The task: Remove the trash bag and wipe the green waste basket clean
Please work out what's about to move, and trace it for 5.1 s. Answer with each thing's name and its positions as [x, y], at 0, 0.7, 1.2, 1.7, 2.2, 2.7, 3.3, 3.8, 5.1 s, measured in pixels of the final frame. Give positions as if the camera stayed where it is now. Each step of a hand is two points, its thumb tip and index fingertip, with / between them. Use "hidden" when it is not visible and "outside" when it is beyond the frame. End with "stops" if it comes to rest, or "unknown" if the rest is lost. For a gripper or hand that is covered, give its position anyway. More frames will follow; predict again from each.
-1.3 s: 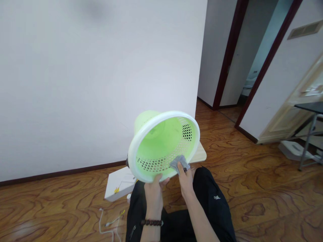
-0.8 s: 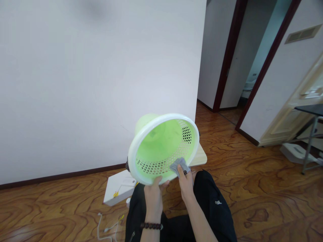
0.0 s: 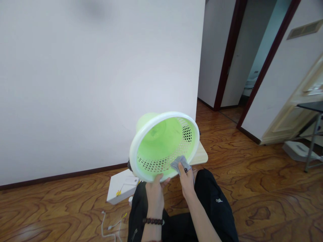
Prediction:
left hand: [163, 173]/[159, 168] [163, 173]/[159, 168] [163, 173]/[159, 169] [151, 174]/[148, 169] [154, 174]/[150, 168] [155, 174]/[149, 167] [157, 174]/[152, 168] stops

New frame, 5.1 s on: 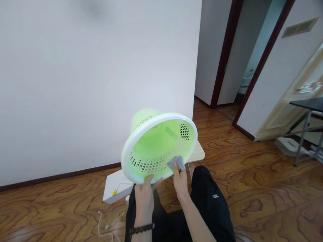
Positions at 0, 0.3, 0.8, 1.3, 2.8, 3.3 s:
right hand: [179, 162]/[178, 158] [179, 162]/[176, 160] [176, 164]/[175, 160] [174, 166]/[172, 163] [176, 163]/[173, 165] [177, 163]/[171, 175]

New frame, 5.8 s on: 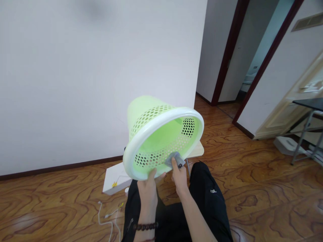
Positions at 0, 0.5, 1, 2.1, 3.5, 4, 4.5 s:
gray cleaning cloth: [175, 159] [188, 156] [184, 155] [186, 157] [181, 157] [181, 158] hidden
right hand: [175, 158]/[171, 161] [187, 155]/[186, 155] [185, 155]/[181, 158] [188, 156]/[181, 165] [180, 157]/[178, 159] [180, 157]/[177, 161] unknown

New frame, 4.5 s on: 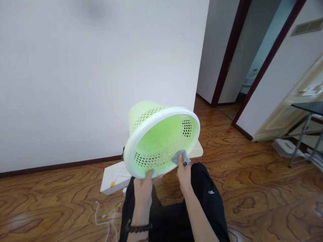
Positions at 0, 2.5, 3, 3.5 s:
green waste basket: [160, 139] [159, 135] [167, 132] [165, 135]
left hand: [155, 168]/[150, 162] [158, 163]/[149, 154] [159, 163]/[149, 153] [156, 164]/[150, 156]

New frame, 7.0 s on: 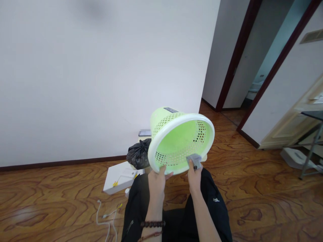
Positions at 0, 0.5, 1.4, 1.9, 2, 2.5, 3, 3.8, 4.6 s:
green waste basket: [180, 140] [170, 141] [170, 142] [172, 142] [172, 142] [171, 142] [171, 142] [173, 142] [170, 141]
gray cleaning cloth: hidden [191, 158] [190, 156] [186, 161] [184, 161] [184, 160] [185, 160] [183, 161] [182, 161]

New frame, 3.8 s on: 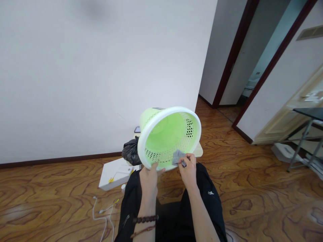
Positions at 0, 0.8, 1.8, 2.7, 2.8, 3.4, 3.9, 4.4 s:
green waste basket: [169, 138] [166, 137] [164, 137] [162, 136] [162, 136] [159, 136] [161, 136] [166, 137]
right hand: [182, 163]/[179, 163] [182, 161]/[180, 154] [181, 161]/[178, 157] [181, 162]/[179, 160] [181, 162]/[178, 161] [184, 158]/[184, 157] [186, 157]/[186, 154] [182, 160]/[178, 156]

